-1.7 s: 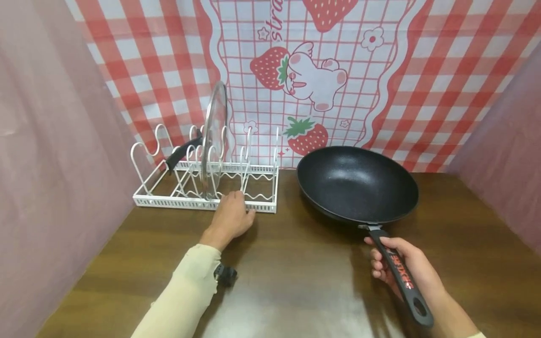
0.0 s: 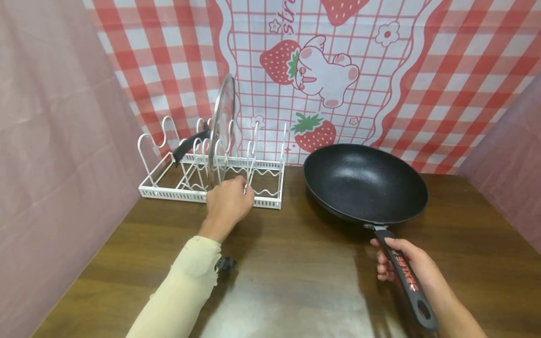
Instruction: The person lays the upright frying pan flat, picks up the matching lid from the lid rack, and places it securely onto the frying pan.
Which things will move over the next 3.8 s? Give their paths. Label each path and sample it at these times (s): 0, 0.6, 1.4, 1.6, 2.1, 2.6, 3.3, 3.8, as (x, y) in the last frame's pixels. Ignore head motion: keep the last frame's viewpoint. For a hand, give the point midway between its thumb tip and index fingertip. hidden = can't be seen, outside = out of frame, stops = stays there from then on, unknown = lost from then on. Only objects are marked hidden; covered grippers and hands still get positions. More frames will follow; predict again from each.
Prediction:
left hand: (253, 186) (253, 181) (250, 170) (246, 165) (229, 158) (212, 158) stops

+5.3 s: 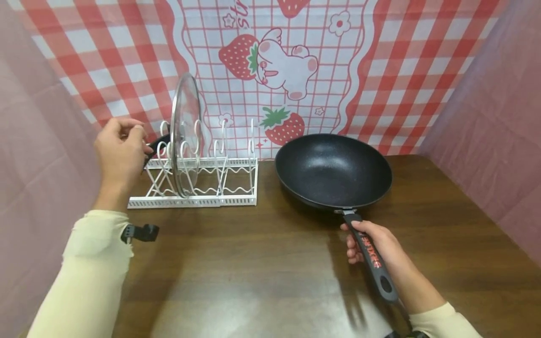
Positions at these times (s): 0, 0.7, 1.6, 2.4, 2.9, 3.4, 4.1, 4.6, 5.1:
left hand: (148, 127) (150, 135) (171, 144) (175, 147) (175, 148) (174, 149) (173, 141) stops

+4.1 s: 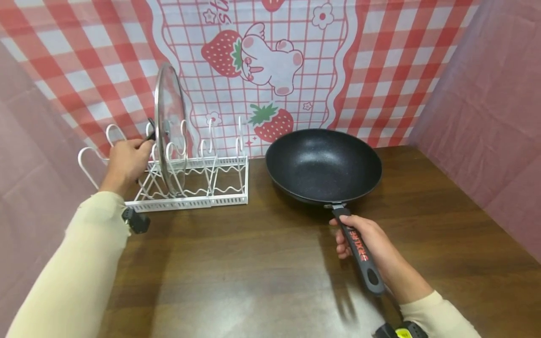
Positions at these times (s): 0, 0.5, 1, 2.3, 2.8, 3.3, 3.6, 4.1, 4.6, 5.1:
glass pan lid with black handle: (170, 131) (171, 127) (172, 127) (175, 122) (175, 127) (170, 133) (160, 138) (156, 138) (154, 137) (141, 122)
left hand: (159, 143) (158, 140) (157, 139) (156, 134) (154, 138) (147, 144) (138, 150) (134, 152) (129, 157) (117, 157)

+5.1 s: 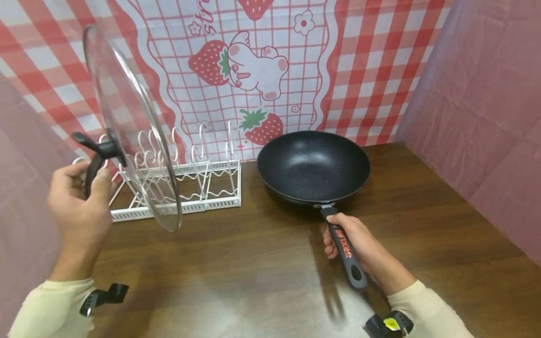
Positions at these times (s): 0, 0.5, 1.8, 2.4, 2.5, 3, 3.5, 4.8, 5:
glass pan lid with black handle: (131, 133) (123, 131) (172, 111) (194, 110) (196, 111) (224, 112) (236, 111) (295, 113) (296, 115)
left hand: (110, 168) (111, 169) (165, 151) (187, 146) (189, 146) (209, 152) (221, 150) (272, 142) (276, 141)

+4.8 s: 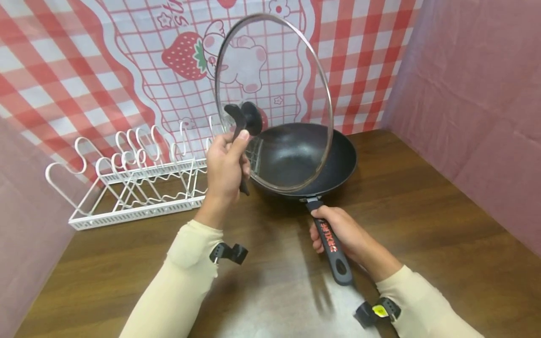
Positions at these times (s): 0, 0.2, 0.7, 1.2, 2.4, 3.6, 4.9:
glass pan lid with black handle: (272, 104) (274, 106) (286, 111) (292, 112) (300, 121) (299, 132) (294, 140)
left hand: (250, 135) (255, 134) (267, 134) (276, 133) (290, 133) (296, 135) (301, 132)

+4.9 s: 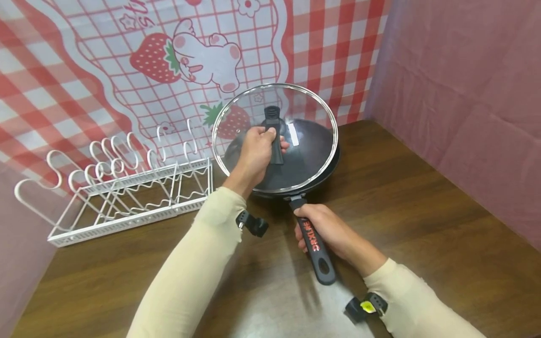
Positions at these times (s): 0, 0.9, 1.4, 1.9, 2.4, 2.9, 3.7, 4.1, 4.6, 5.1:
glass pan lid with black handle: (275, 138) (282, 147) (282, 151) stops
left hand: (281, 130) (284, 136) (284, 136) (283, 136) (282, 135) (283, 136) (279, 139) (271, 145) (262, 156) (243, 173)

